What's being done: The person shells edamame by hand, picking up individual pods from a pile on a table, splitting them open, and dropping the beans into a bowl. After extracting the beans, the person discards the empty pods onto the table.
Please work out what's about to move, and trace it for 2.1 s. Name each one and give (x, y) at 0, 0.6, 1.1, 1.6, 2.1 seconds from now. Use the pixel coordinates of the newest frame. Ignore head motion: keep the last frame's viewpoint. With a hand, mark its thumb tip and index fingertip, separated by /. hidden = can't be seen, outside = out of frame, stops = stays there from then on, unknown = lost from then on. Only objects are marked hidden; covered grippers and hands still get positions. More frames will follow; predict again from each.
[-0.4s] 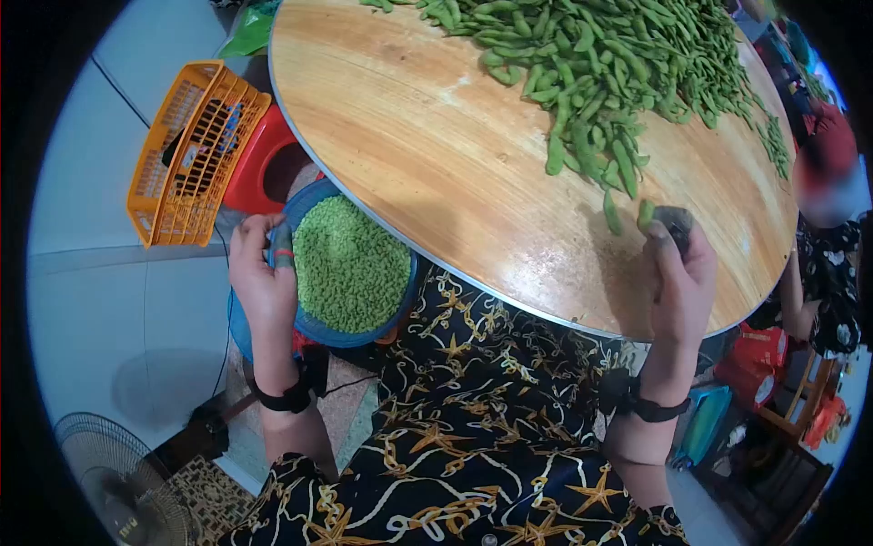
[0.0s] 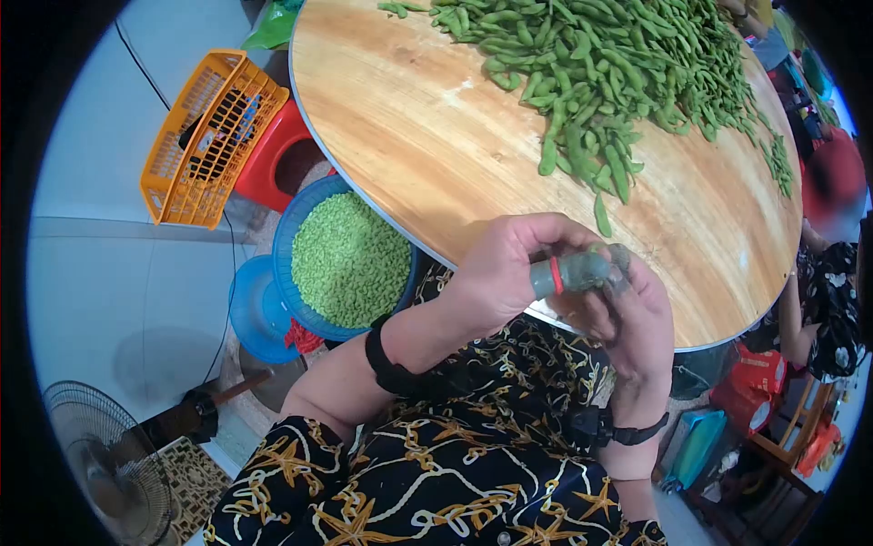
green edamame pod: (623, 228) (603, 249) (601, 264) hidden hidden
green edamame pod: hidden hidden hidden (636, 170) (607, 297)
left hand: (589, 271)/(592, 258) (604, 267)/(592, 256) (613, 292)/(596, 276) (586, 251)/(594, 242) (590, 308)/(619, 267)
right hand: (607, 267)/(582, 261) (626, 288)/(602, 301) (609, 286)/(592, 289) (645, 185)/(651, 174) (615, 287)/(613, 289)

